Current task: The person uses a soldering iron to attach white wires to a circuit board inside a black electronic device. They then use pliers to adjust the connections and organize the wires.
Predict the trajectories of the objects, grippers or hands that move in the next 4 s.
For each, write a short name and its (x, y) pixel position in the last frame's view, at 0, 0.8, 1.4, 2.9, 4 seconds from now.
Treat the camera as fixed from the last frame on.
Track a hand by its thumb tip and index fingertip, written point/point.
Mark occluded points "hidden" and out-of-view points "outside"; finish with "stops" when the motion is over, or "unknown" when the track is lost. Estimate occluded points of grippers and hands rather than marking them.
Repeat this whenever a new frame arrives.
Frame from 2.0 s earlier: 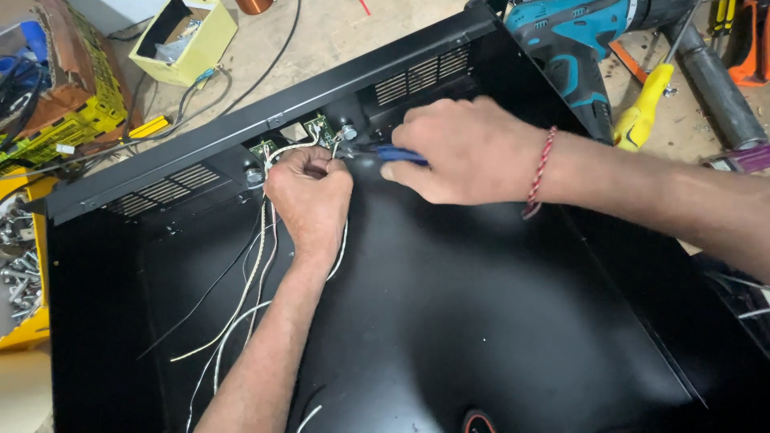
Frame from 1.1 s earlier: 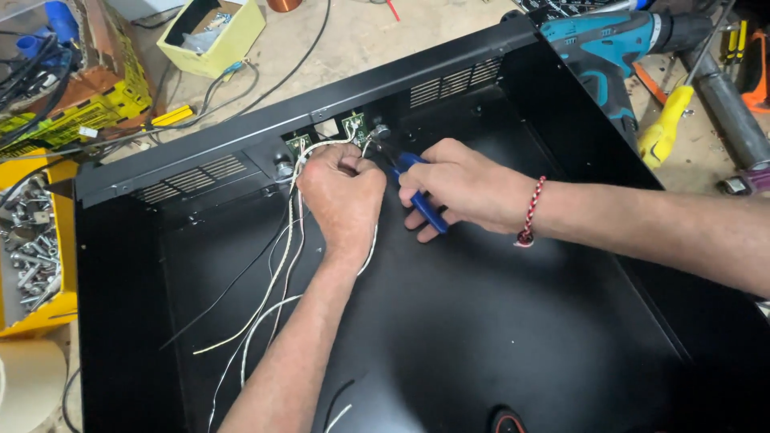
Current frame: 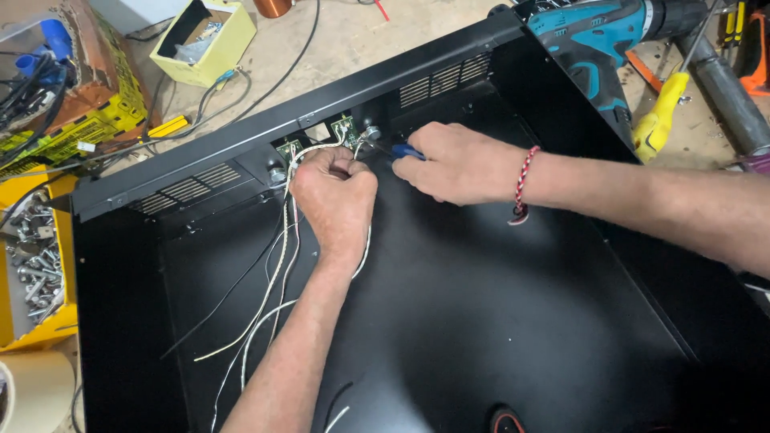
blue-handled cutting pliers: (404, 152) (398, 160) (394, 152) (394, 153) (573, 52)
left hand: (350, 169)/(355, 162) (351, 169)/(357, 164) (351, 170)/(355, 163) (353, 150)/(358, 167) (352, 156)/(358, 174)
right hand: (408, 166)/(421, 191) (402, 172)/(413, 193) (408, 162)/(421, 182) (407, 161)/(424, 182) (548, 31)/(529, 48)

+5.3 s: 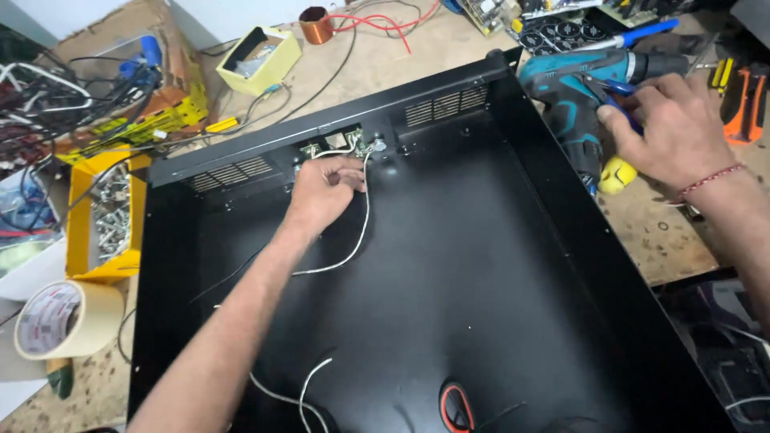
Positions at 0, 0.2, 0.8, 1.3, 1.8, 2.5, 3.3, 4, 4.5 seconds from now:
long white wire: (327, 268) (305, 270) (295, 271) (275, 277) (271, 280) (267, 305) (295, 303) (311, 300) (316, 289)
bunch of cream, white and black wires: (238, 269) (238, 269) (256, 252) (227, 243) (254, 244) (295, 245) (274, 250) (260, 264) (292, 217)
left hand: (343, 182)/(367, 174) (317, 202)/(334, 197) (306, 240)/(283, 225) (258, 249)/(269, 245) (252, 241)/(284, 204) (275, 246)/(271, 221) (232, 262)/(237, 251) (278, 421)/(286, 420) (281, 245)/(272, 215)
right hand: (606, 113)/(637, 106) (616, 100)/(642, 94) (361, 196)/(370, 189) (352, 201)/(355, 197) (376, 200)/(373, 201) (337, 191)/(358, 191) (333, 137)/(348, 146) (332, 131)/(328, 129) (373, 193)/(374, 196)

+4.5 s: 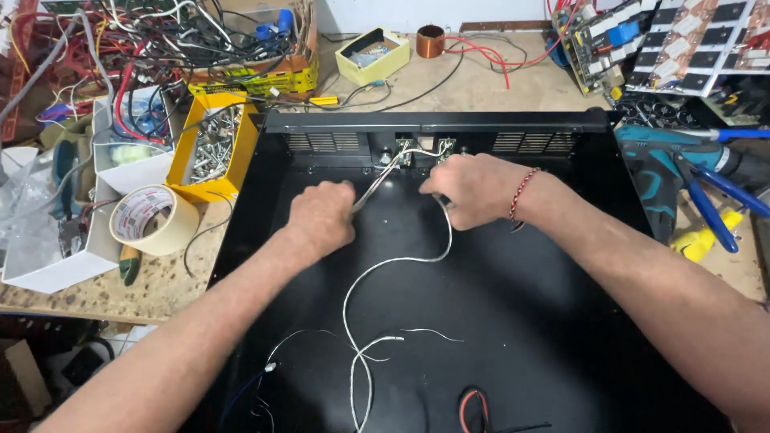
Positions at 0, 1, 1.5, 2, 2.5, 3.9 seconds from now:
long white wire: (373, 267) (358, 270) (359, 277) (347, 277) (320, 288) (311, 226)
bunch of cream, white and black wires: (363, 198) (355, 193) (380, 186) (361, 180) (340, 168) (317, 168)
left hand: (344, 220)/(344, 192) (355, 198)/(357, 197) (378, 167)/(390, 187) (351, 199)/(351, 205) (317, 194)/(325, 190) (331, 201)/(295, 198)
right hand: (450, 199)/(449, 203) (416, 216)/(388, 189) (380, 196)/(373, 184) (357, 171)/(367, 163) (378, 187)/(360, 173) outside

